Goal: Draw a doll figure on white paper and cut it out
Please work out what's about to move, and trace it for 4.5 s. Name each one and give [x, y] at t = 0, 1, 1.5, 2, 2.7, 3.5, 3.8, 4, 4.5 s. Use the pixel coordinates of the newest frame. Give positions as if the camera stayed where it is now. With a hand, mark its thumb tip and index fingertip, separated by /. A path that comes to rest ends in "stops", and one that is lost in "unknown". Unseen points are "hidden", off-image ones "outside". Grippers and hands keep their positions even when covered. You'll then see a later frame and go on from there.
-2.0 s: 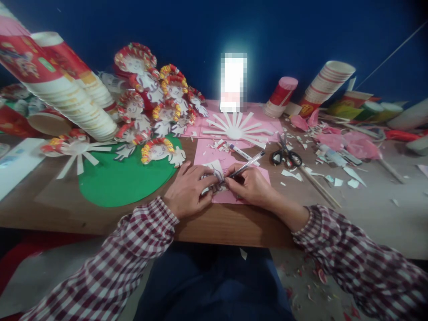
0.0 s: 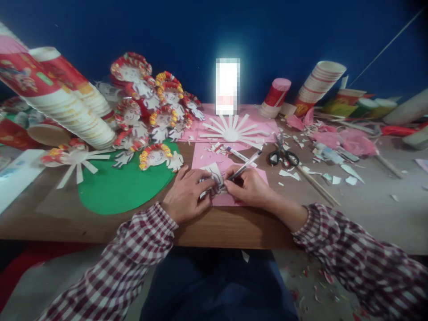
black and clear pen: [243, 168] [245, 201] [242, 203] [242, 203] [249, 167] [241, 172] stops
right hand: [226, 184]/[225, 183] [230, 192]/[224, 195] [226, 193]/[224, 194] [227, 193]/[222, 194] [229, 175]/[225, 180] [225, 182]/[224, 184] stops

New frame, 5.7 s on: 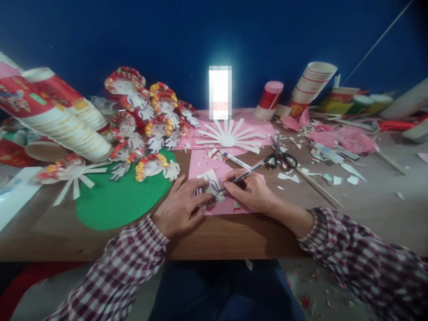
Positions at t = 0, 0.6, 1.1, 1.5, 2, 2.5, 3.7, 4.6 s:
black and clear pen: [243, 175] [247, 175] [256, 189] [251, 195] stops
right hand: [226, 184]/[225, 188] [226, 184]/[224, 186] [231, 194]/[230, 193] [228, 201]/[225, 200] [226, 201]/[223, 199] [224, 201]/[222, 200] [226, 200]/[223, 199] [227, 199]/[224, 197]

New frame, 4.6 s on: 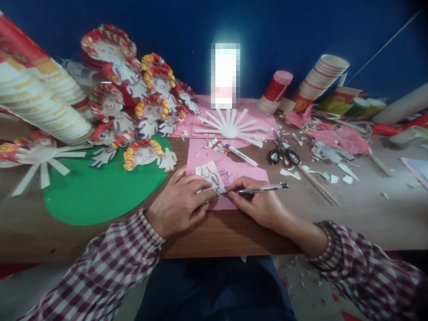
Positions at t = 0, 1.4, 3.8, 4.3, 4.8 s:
black and clear pen: [255, 190] [267, 181] [227, 190] stops
right hand: [230, 194]/[227, 191] [238, 172]/[228, 168] [211, 172]/[209, 175] [209, 177]/[209, 177] [211, 175]/[212, 178]

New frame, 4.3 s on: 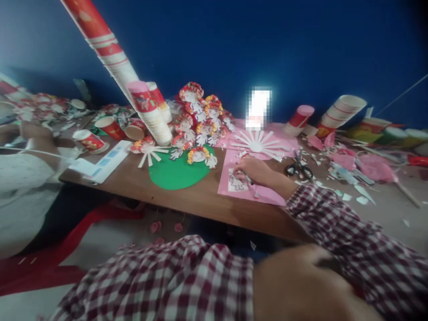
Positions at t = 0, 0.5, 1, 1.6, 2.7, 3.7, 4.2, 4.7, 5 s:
black and clear pen: [250, 185] [250, 184] [251, 185] [251, 184] [249, 184] [251, 150] [252, 157] [250, 162] [249, 161]
right hand: [237, 175]/[237, 176] [239, 174]/[239, 177] [237, 174]/[238, 176] [237, 175]/[238, 176] [236, 175]/[236, 176] [237, 155]/[233, 159] [236, 163]/[238, 165] [234, 168]/[236, 170] [235, 167]/[236, 169]

